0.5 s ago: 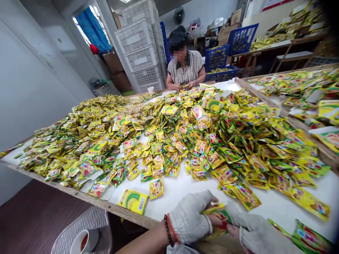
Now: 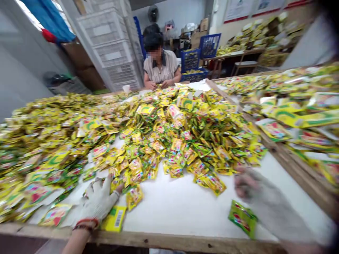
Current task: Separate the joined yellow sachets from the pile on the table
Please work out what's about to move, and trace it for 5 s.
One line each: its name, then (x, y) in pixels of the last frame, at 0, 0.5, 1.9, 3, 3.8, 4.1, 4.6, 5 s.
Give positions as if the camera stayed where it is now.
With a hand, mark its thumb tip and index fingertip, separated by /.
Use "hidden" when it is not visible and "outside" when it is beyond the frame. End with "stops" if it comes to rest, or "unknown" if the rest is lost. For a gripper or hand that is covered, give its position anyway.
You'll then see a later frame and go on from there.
yellow-green watermelon carton: (114, 219) (189, 223) (198, 224) (207, 198) (196, 193) (208, 202) (209, 210) hidden
bunch of yellow sachets: hidden (180, 196) (203, 194) (231, 185) (217, 193) (218, 196) hidden hidden
left hand: (121, 184)/(111, 175) (174, 191)/(175, 182) (205, 195)/(195, 188) (194, 209)/(206, 207) (187, 196)/(194, 177) (194, 209)/(201, 187) (202, 215)/(205, 190) (179, 194)/(181, 183)
right hand: (234, 180)/(231, 175) (264, 172)/(257, 168) (209, 198)/(206, 189) (234, 183)/(228, 177) (222, 189)/(217, 183) (221, 196)/(218, 190) (217, 224)/(210, 216) unknown

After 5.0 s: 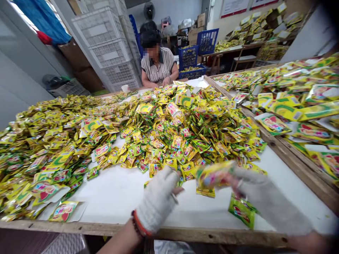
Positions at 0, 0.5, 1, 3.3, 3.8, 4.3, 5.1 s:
bunch of green and yellow sachets: hidden (175, 177) (187, 178) hidden hidden hidden (234, 180)
left hand: (179, 188)/(181, 177) (152, 168)/(149, 171) (175, 175)/(171, 174) unknown

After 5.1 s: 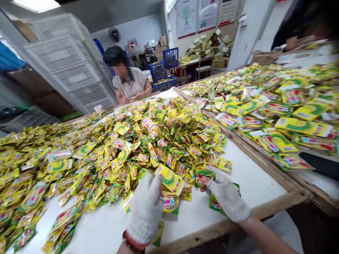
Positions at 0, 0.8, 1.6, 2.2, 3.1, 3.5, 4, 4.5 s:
yellow-green watermelon carton: (168, 202) (175, 193) (180, 196) (185, 203) (170, 205) (185, 218) hidden hidden
yellow carton with barcode: (169, 179) (157, 152) stops
bunch of green and yellow sachets: (204, 178) (199, 179) (202, 183) (206, 192) (196, 198) hidden hidden hidden
left hand: (156, 188)/(162, 177) (188, 194)/(177, 174) (173, 202)/(177, 181) (172, 209)/(187, 188) (181, 211)/(188, 191) (192, 206)/(189, 201) (172, 175)/(169, 175) (157, 174)/(160, 169)
right hand: (200, 175)/(201, 172) (198, 177)/(195, 173) (202, 179)/(203, 178) (204, 189)/(205, 188) (204, 209)/(211, 216) (198, 209)/(199, 208) (201, 160)/(198, 159) (179, 179)/(179, 176)

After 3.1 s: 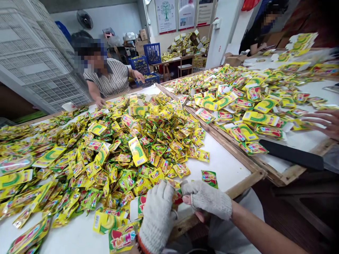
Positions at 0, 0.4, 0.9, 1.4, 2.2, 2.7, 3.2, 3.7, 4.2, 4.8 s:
yellow-green watermelon carton: (156, 202) (171, 212) hidden hidden hidden hidden hidden hidden hidden hidden
yellow-green watermelon carton: hidden hidden (154, 204) (154, 204) (154, 204) (147, 183) (174, 170) (188, 167) (177, 178) (179, 182)
bunch of yellow sachets: hidden hidden hidden hidden (167, 176) (181, 169) (190, 169) (205, 158) (191, 170) (187, 176)
left hand: (164, 207)/(171, 186) (174, 200)/(172, 196) (154, 173)/(152, 173) (139, 174)/(142, 168) (165, 177)/(164, 174) (152, 189)/(143, 169) (169, 184)/(168, 165) (189, 172)/(178, 160) (171, 188)/(168, 172) (170, 190)/(171, 175)
right hand: (185, 201)/(191, 206) (179, 202)/(181, 200) (181, 154)/(179, 154) (162, 176)/(162, 172) (167, 178)/(165, 170) (180, 165)/(179, 162) (189, 167)/(187, 160) (202, 155)/(199, 151) (189, 169)/(187, 163) (187, 176)/(185, 172)

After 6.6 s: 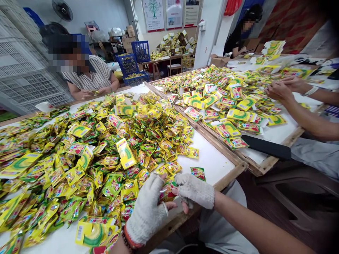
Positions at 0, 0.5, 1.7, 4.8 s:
yellow-green watermelon carton: (168, 192) (163, 193) (160, 213) hidden
yellow-green watermelon carton: (101, 250) (101, 250) (101, 250) (159, 192)
left hand: (169, 198)/(164, 174) (160, 193)/(153, 181) (150, 200)/(140, 185) (150, 204)/(147, 187)
right hand: (170, 194)/(176, 193) (174, 192)/(178, 194) (173, 204)/(179, 206) (178, 168)/(176, 162)

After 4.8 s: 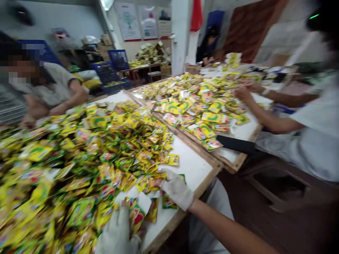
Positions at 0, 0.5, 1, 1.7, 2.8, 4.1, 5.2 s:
yellow-green watermelon carton: (138, 214) (134, 216) (140, 217) (139, 232) hidden hidden hidden
yellow-green watermelon carton: hidden hidden outside outside outside outside (125, 216)
bunch of yellow sachets: (158, 181) (155, 188) (147, 198) hidden hidden hidden hidden
bunch of yellow-orange sachets: hidden hidden hidden hidden (116, 191) (124, 207) (137, 204)
left hand: (126, 233)/(123, 211) (123, 232)/(121, 209) (133, 228)/(126, 208) (141, 238)/(134, 215) (79, 220)/(75, 226) (23, 195)/(28, 192) (119, 226)/(116, 205)
right hand: (155, 183)/(154, 175) (152, 190)/(155, 182) (147, 202)/(149, 196) (140, 236)/(153, 236) (116, 193)/(124, 190) (121, 206)/(122, 194) (136, 202)/(140, 204)

